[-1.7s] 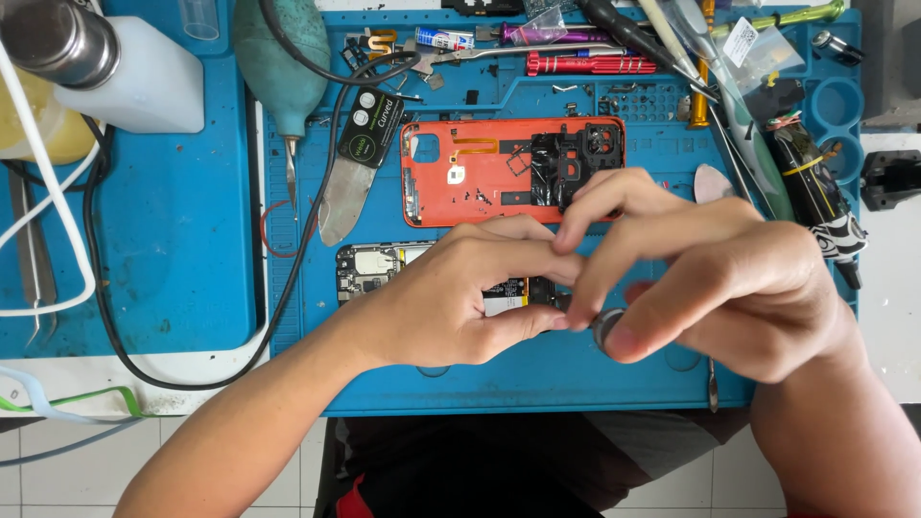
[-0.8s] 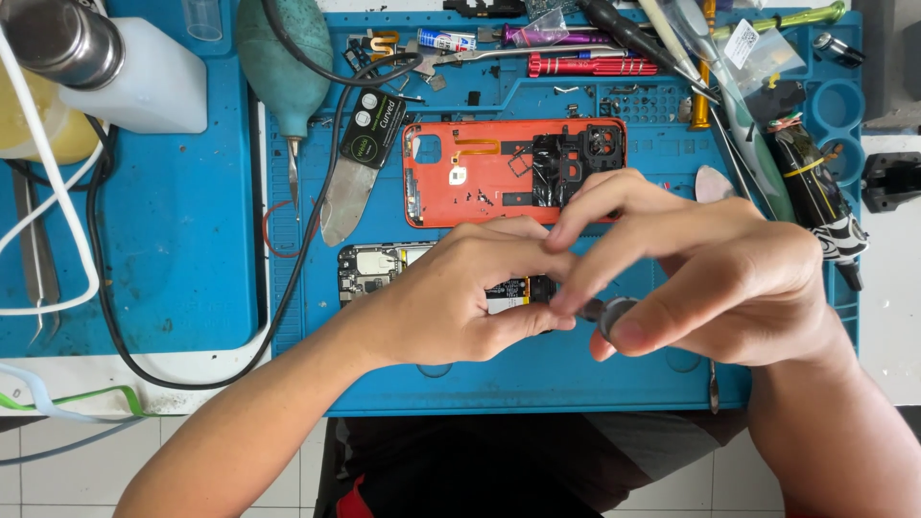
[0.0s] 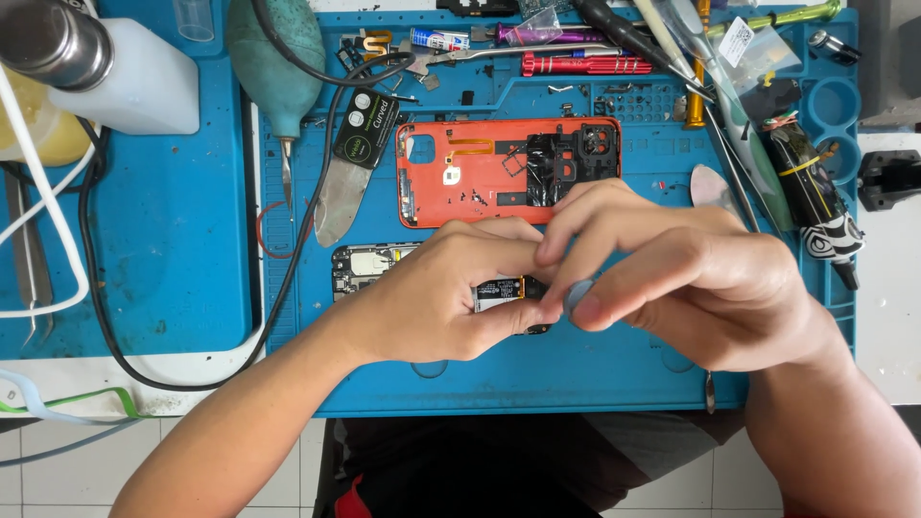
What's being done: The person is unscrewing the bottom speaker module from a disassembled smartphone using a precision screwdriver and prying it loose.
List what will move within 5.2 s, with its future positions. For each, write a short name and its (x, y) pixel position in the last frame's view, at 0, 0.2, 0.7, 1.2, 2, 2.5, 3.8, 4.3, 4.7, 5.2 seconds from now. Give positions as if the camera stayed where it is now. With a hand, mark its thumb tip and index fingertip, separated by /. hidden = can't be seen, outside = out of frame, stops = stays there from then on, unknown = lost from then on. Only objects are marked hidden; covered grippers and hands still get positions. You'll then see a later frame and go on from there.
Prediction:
grey precision screwdriver: (564, 294) (558, 291) (585, 283) (661, 232) (625, 224) (577, 299) (576, 400) (575, 373) (572, 363) (586, 360)
left hand: (551, 311)/(550, 316) (554, 314)/(556, 307) (545, 317)/(575, 278) (525, 238)/(547, 222) (462, 191)/(493, 167) (537, 310)/(568, 282) (550, 371)/(566, 343) (552, 369)/(585, 339) (554, 372)/(594, 342) (550, 366)/(581, 347)
right hand: (600, 316)/(588, 325) (582, 326)/(582, 320) (618, 307)/(623, 302) (708, 243)/(773, 193) (643, 223)/(701, 176) (600, 315)/(614, 290) (621, 397)/(615, 453) (618, 377)/(609, 425) (624, 368)/(616, 424) (624, 399)/(626, 413)

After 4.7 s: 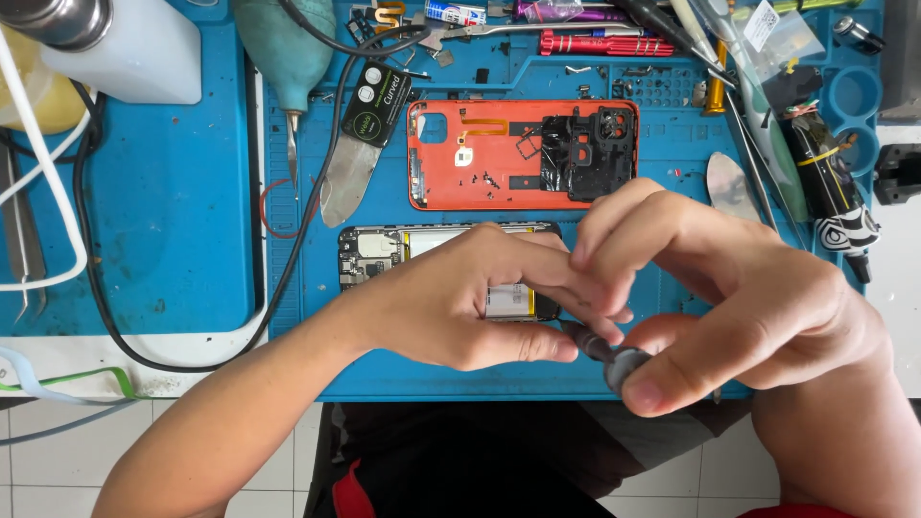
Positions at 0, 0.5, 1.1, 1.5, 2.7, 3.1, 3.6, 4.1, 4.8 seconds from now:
grey precision screwdriver: (599, 350) (615, 346) (606, 343) (587, 341) (585, 321) (577, 330) (573, 320) (636, 291) (582, 299)
left hand: (574, 360)/(617, 329) (571, 353)/(604, 334) (567, 349)/(602, 329) (555, 342)/(598, 316) (561, 342)/(582, 332) (560, 342)/(579, 328) (554, 345)/(541, 336) (566, 320)/(577, 305) (491, 199)/(516, 194)
right hand: (654, 356)/(644, 412) (654, 387)/(659, 401) (630, 396)/(636, 392) (632, 387)/(623, 389) (590, 357)/(606, 345) (619, 366)/(616, 382) (642, 339)/(596, 355) (658, 319)/(712, 288) (597, 325)/(620, 308)

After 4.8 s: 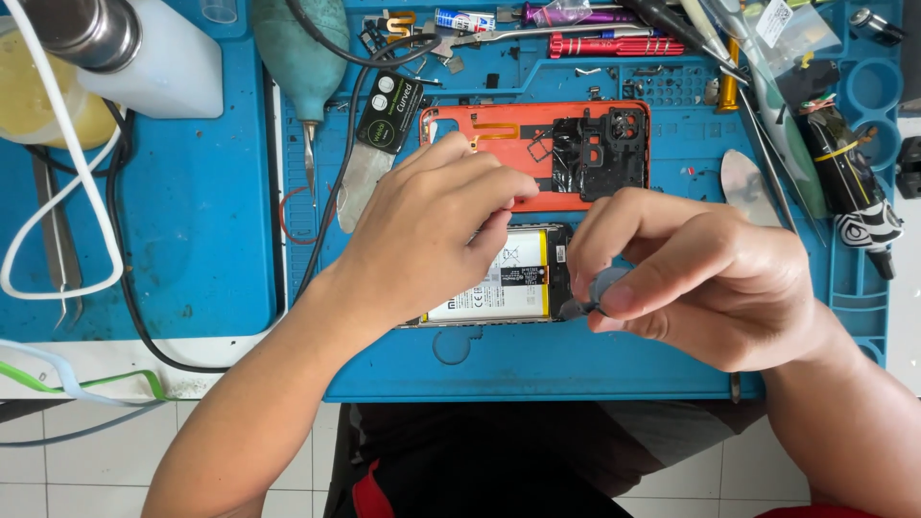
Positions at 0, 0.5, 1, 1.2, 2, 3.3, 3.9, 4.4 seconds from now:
grey precision screwdriver: (590, 299) (596, 317) (605, 362) (600, 353) (603, 371) (583, 355) (576, 348) (584, 344)
left hand: (500, 202)/(524, 197) (495, 202)/(515, 194) (475, 178)/(506, 178) (463, 181)/(504, 178) (551, 344)/(584, 327) (537, 319)/(526, 328) (543, 314)/(539, 336) (535, 314)/(502, 314)
right hand: (606, 325)/(628, 308) (600, 362)/(635, 343) (623, 434)/(650, 436) (651, 375)/(640, 413) (640, 450)/(639, 438) (635, 382)/(600, 398) (641, 357)/(598, 381) (631, 381)/(602, 387)

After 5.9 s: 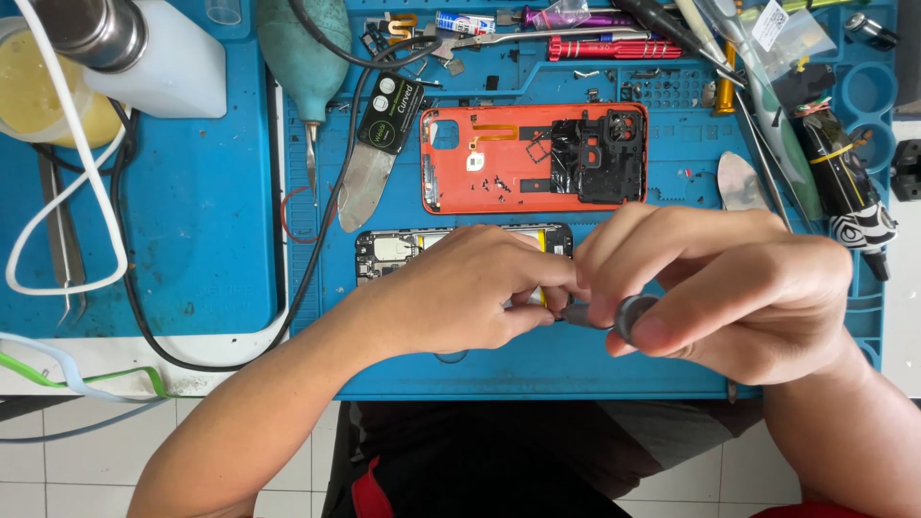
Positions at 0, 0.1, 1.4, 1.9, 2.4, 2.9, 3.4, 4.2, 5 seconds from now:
grey precision screwdriver: (597, 315) (667, 274) (688, 216) (676, 203) stops
slim double-ended metal pry tool: (731, 391) (731, 391) (731, 391) (731, 391) (731, 391) (731, 391) (778, 352) (725, 334) (789, 352)
left hand: (549, 320)/(592, 304) (543, 294)/(576, 275) (501, 339)/(491, 247) (497, 334)/(463, 252) (460, 306)/(444, 212) (447, 262)/(423, 231) (449, 267)/(464, 222) (516, 332)/(538, 255) (524, 342)/(524, 248)
right hand: (643, 336)/(650, 343) (702, 290)/(763, 264) (671, 150)/(679, 118) (686, 144)/(691, 103) (647, 335)/(651, 257) (694, 339)/(729, 289) (798, 359)/(862, 314) (655, 316)/(683, 310) (710, 322)/(751, 310)

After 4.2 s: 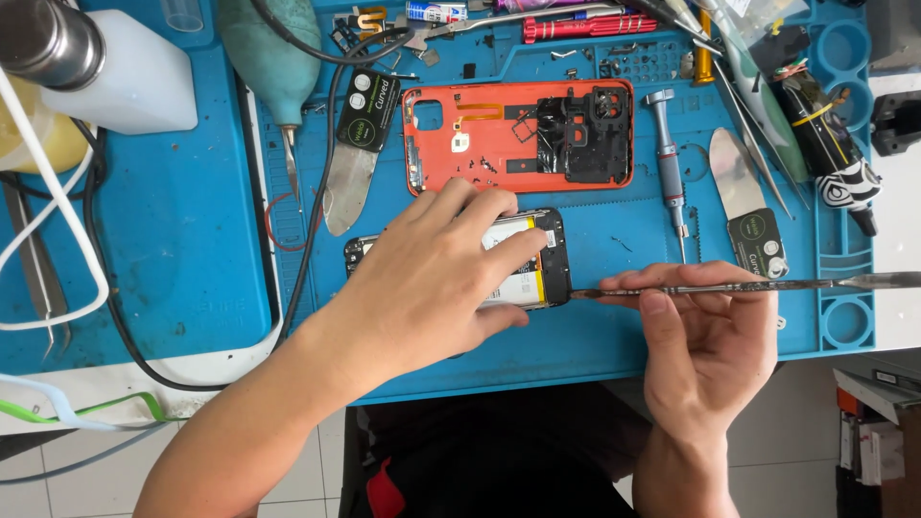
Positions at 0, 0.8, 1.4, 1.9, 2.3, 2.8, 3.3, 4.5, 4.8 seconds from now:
slim double-ended metal pry tool: (748, 286) (779, 292) (761, 282) (751, 278) (728, 259) (766, 285) (746, 330) (747, 311) (756, 303)
opened smartphone with exposed battery: (458, 268) (452, 281) (455, 293) (456, 291) (459, 293) stops
right hand: (655, 288)/(683, 279) (710, 289)/(750, 273) (654, 269)/(715, 265) (639, 271)/(698, 265) (653, 262)/(686, 256) (666, 264)/(720, 271) (648, 280)/(707, 298) (651, 279)/(683, 287) (660, 272)/(685, 282)

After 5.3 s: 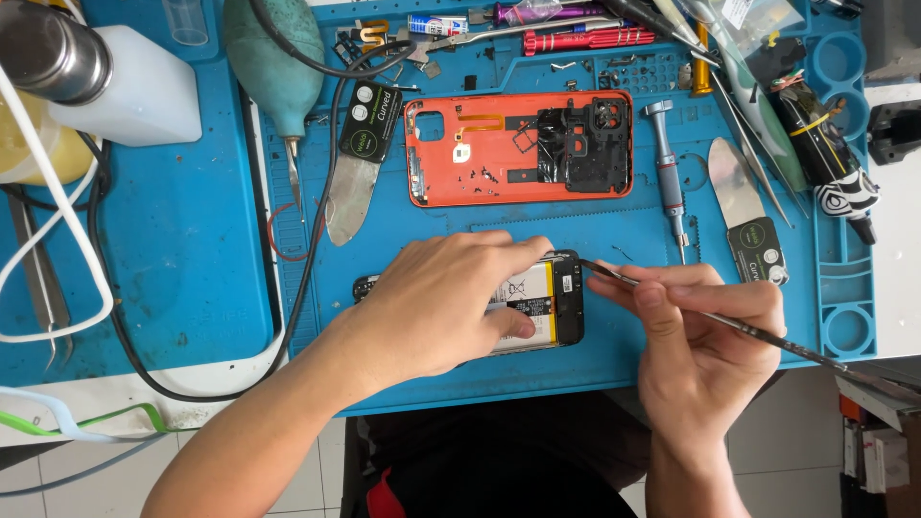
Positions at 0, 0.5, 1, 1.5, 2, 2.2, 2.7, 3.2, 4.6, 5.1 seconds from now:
slim double-ended metal pry tool: (741, 327) (762, 254) (711, 196) (752, 243) (636, 142) (622, 130) (550, 140) (533, 135) (554, 144) (557, 130)
left hand: (531, 327)/(544, 243) (526, 327)/(537, 245) (531, 336)/(539, 249) (527, 332)/(538, 254) (529, 335)/(538, 255) (529, 335)/(539, 258) (526, 332)/(543, 258) (529, 331)/(543, 258) (531, 337)/(542, 271) (587, 331)/(525, 276)
right hand: (651, 285)/(678, 295) (620, 257)/(652, 257) (651, 228)/(674, 160) (775, 256)/(722, 231) (637, 116)/(645, 119) (613, 123)/(621, 113) (535, 150)/(515, 106) (550, 213)/(514, 134) (555, 224)/(551, 198) (571, 243)/(546, 174)

